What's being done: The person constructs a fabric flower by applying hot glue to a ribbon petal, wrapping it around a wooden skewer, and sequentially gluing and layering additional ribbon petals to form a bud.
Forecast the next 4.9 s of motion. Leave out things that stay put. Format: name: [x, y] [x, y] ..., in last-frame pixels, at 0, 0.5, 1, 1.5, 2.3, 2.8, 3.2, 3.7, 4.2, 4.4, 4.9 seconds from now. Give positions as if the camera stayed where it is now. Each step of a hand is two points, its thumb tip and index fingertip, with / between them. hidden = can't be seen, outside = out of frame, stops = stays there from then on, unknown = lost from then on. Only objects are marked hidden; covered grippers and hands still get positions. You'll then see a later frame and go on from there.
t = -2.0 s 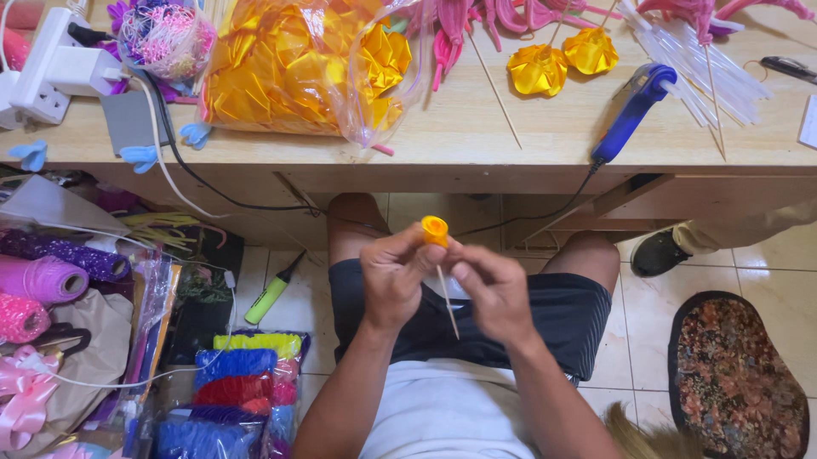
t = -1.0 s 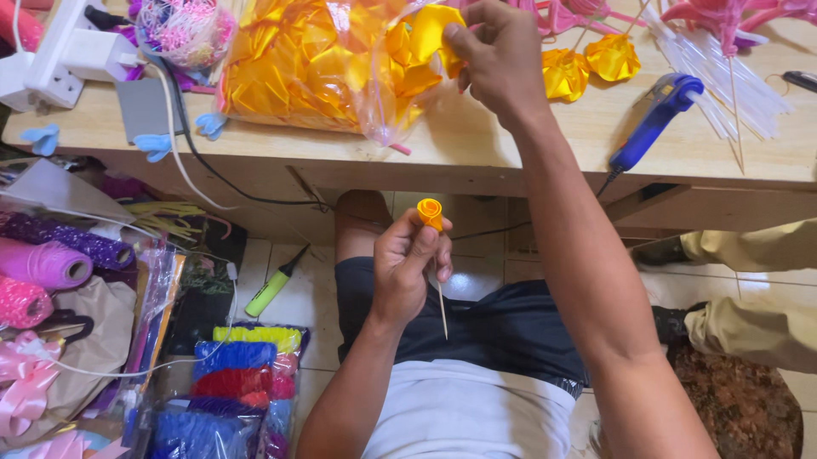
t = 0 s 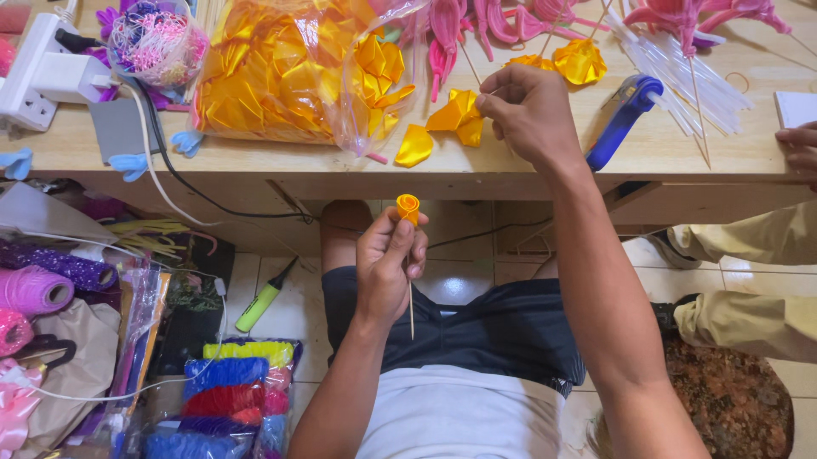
yellow ribbon rosebud on wooden skewer: [407, 209] [401, 209] [397, 211] [393, 209] [398, 209] [400, 209] [398, 213] [388, 231] [371, 220] [379, 217] [375, 227]
yellow satin ribbon petal: hidden hidden hidden [413, 51] [482, 93] [491, 86] [464, 113] [493, 122] [459, 161] [445, 226] [459, 204]
yellow satin ribbon petal: [451, 115] [444, 131] stops
left hand: [408, 222]/[422, 223] [401, 223]/[416, 222] [395, 226]/[409, 223] [393, 223]/[406, 223] [398, 223]/[415, 224] [400, 222]/[419, 223] [397, 227]/[421, 219] [415, 245]/[435, 222] [420, 225]/[426, 214] [430, 222]/[431, 211] [429, 226]/[430, 225]
right hand: [476, 98]/[480, 99] [505, 79]/[502, 78] [385, 68]/[386, 51] [420, 35]/[424, 44] [494, 87]/[492, 87] [498, 81]/[500, 74] [475, 112]/[474, 106] [507, 121]/[500, 103] [462, 146]/[459, 145] [445, 218]/[442, 211] [480, 212]/[472, 206]

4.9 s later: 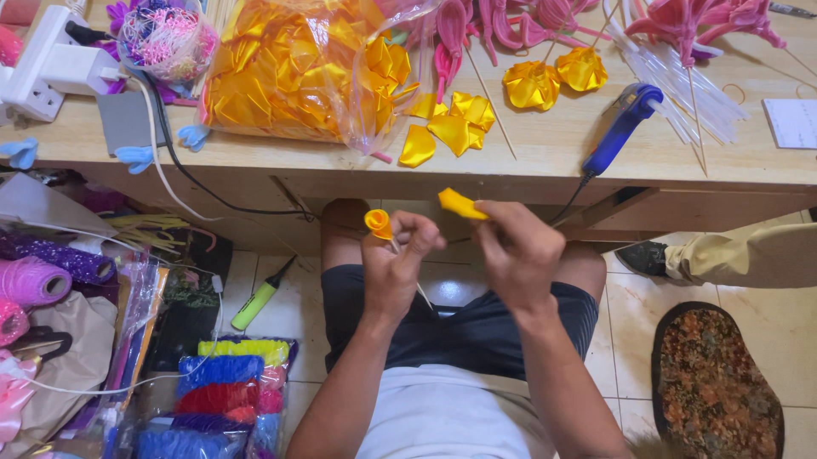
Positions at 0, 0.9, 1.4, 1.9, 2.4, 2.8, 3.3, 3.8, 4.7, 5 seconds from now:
yellow ribbon rosebud on wooden skewer: [378, 224] [381, 225] [391, 233] [394, 233] [389, 232] [378, 229] [381, 230] [382, 233] [371, 234] [391, 237]
blue hot glue gun: [620, 130] [650, 133] [528, 257] [525, 253] [525, 260] [523, 271] [521, 268] [511, 267] [628, 118] [623, 123]
yellow satin ribbon petal: [462, 204] [442, 226] [449, 230] [453, 227] [450, 223] [443, 218] [445, 220] [444, 217] [444, 231] [458, 247]
left hand: [432, 225]/[433, 224] [436, 233]/[431, 231] [444, 238]/[440, 235] [447, 233]/[445, 233] [443, 230]/[441, 229] [439, 223]/[435, 223] [441, 226]/[437, 226] [439, 226]/[435, 227] [437, 237]/[431, 237] [450, 249]/[445, 252]
right hand: [482, 212]/[475, 206] [617, 149]/[619, 146] [511, 271]/[512, 275] [512, 260]/[521, 282] [511, 266]/[520, 294] [514, 278]/[525, 302] [510, 278]/[522, 299] [501, 277]/[515, 292] [602, 110]/[610, 125] [619, 133]/[676, 130]

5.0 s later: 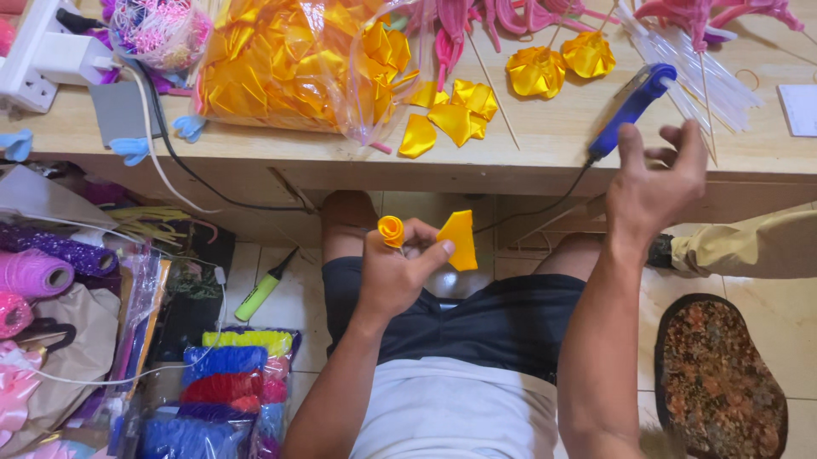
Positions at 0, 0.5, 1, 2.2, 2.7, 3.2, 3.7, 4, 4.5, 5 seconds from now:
yellow ribbon rosebud on wooden skewer: [391, 231] [451, 262] [744, 220] [462, 252] [469, 256] stops
yellow satin ribbon petal: [458, 241] [486, 270] [450, 239] [457, 258] [463, 255] [478, 248] [467, 251] [474, 250] [484, 250] [484, 256]
left hand: [451, 242]/[446, 246] [466, 275]/[458, 275] [445, 243]/[448, 244] [453, 254]/[446, 256] [445, 261]/[455, 247] [482, 274]/[475, 248] [469, 275]/[462, 237] [477, 274]/[464, 240] [481, 277]/[464, 264] [480, 276]/[448, 258]
right hand: [627, 122]/[686, 119] [441, 280]/[437, 253] [697, 238]/[692, 206] [475, 265]/[476, 261] [475, 265]/[475, 265] [474, 270]/[474, 269] [477, 268]/[478, 263] [478, 271]/[475, 269] [483, 274]/[479, 273] [476, 277]/[474, 276]

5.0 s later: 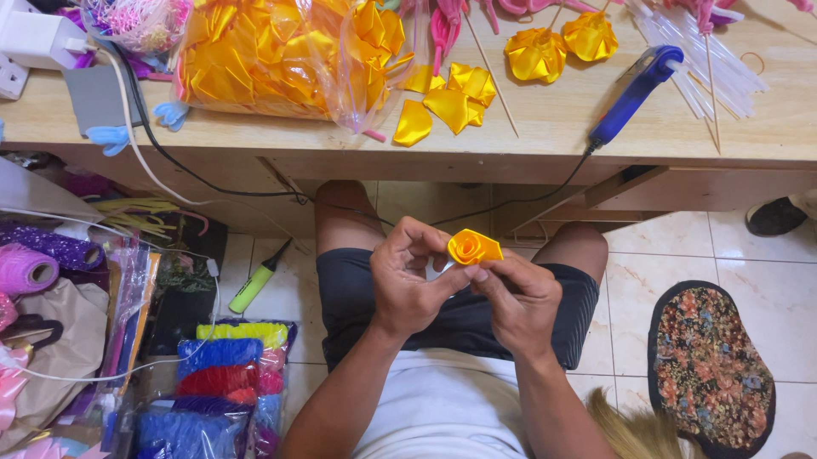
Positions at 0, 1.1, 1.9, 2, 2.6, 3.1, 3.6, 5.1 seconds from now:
yellow ribbon rosebud on wooden skewer: [467, 247] [476, 248] [480, 262] [485, 260] [476, 254] [486, 259] [481, 261] [395, 223]
left hand: [479, 268]/[445, 250] [477, 271]/[461, 247] [482, 276]/[467, 245] [485, 285]/[470, 255] [468, 264]/[449, 245] [478, 286]/[471, 251] [482, 270]/[472, 255] [399, 240]/[405, 218]
right hand: [474, 269]/[472, 268] [489, 260]/[488, 261] [471, 277]/[472, 267] [467, 277]/[469, 268] [458, 275]/[459, 273] [465, 273]/[463, 262] [461, 272]/[461, 259] [468, 153]/[474, 140]

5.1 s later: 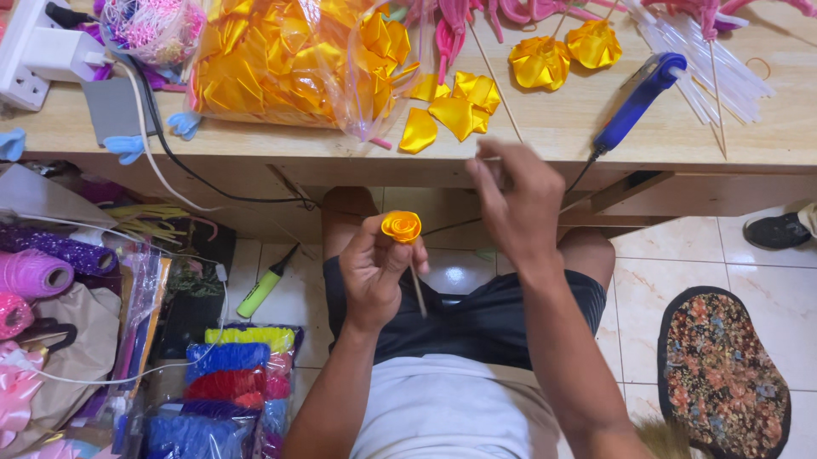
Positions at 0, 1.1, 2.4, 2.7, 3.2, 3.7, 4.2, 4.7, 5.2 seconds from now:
yellow ribbon rosebud on wooden skewer: [401, 227] [404, 218] [376, 221] [404, 228] [390, 222] [391, 227] [386, 226] [374, 224] [384, 236]
blue hot glue gun: [638, 102] [638, 102] [580, 236] [547, 219] [549, 264] [540, 258] [527, 269] [518, 285] [640, 174]
yellow satin ribbon petal: [452, 116] [490, 217] [453, 234] [467, 247] [449, 227] [451, 229] [448, 225] [441, 217] [460, 245]
left hand: [404, 244]/[410, 222] [463, 244]/[449, 211] [441, 231]/[426, 228] [462, 250]/[450, 238] [446, 236]/[438, 224] [448, 238]/[441, 225] [445, 234]/[439, 222] [438, 226]/[433, 218] [450, 254]/[443, 259]
right hand: [472, 158]/[478, 145] [491, 236]/[492, 201] [543, 252]/[555, 232] [484, 239]/[507, 227] [517, 275]/[517, 272] [515, 264]/[514, 278] [507, 273]/[516, 287] [494, 289]/[506, 302] [613, 175]/[620, 138]

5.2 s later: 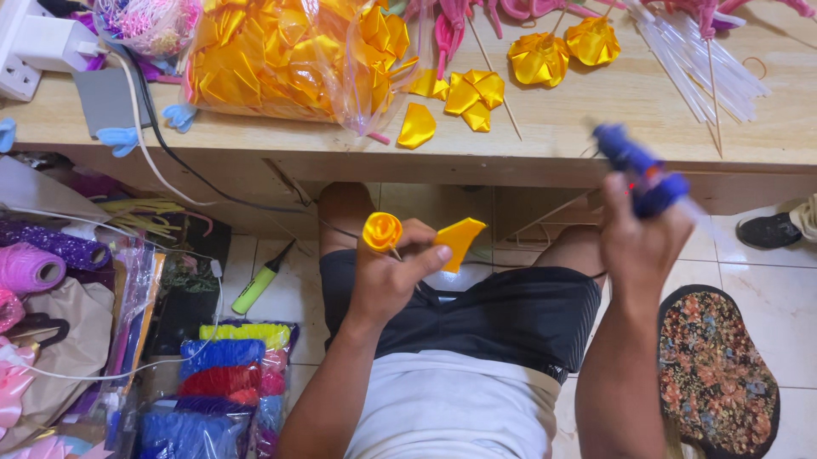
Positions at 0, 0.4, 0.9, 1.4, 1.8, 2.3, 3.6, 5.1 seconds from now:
yellow ribbon rosebud on wooden skewer: [382, 232] [407, 241] [410, 243] [471, 283] [767, 214] [499, 256] [476, 254] [477, 253]
blue hot glue gun: [638, 171] [656, 95] [649, 106] stops
yellow satin ribbon petal: [458, 241] [473, 257] [475, 261] [497, 336] [456, 246] [457, 243] [465, 264] [489, 251]
left hand: [448, 251]/[440, 255] [463, 264]/[459, 257] [464, 268]/[458, 260] [491, 341]/[482, 326] [447, 255]/[446, 256] [445, 250]/[443, 243] [457, 282]/[461, 254] [479, 276]/[443, 253]
right hand: [611, 172]/[618, 135] [632, 101]/[635, 103] [653, 117]/[702, 108] [460, 308]/[453, 292] [731, 239]/[724, 207] [496, 265]/[497, 259] [481, 266]/[473, 259] [479, 274]/[475, 267]

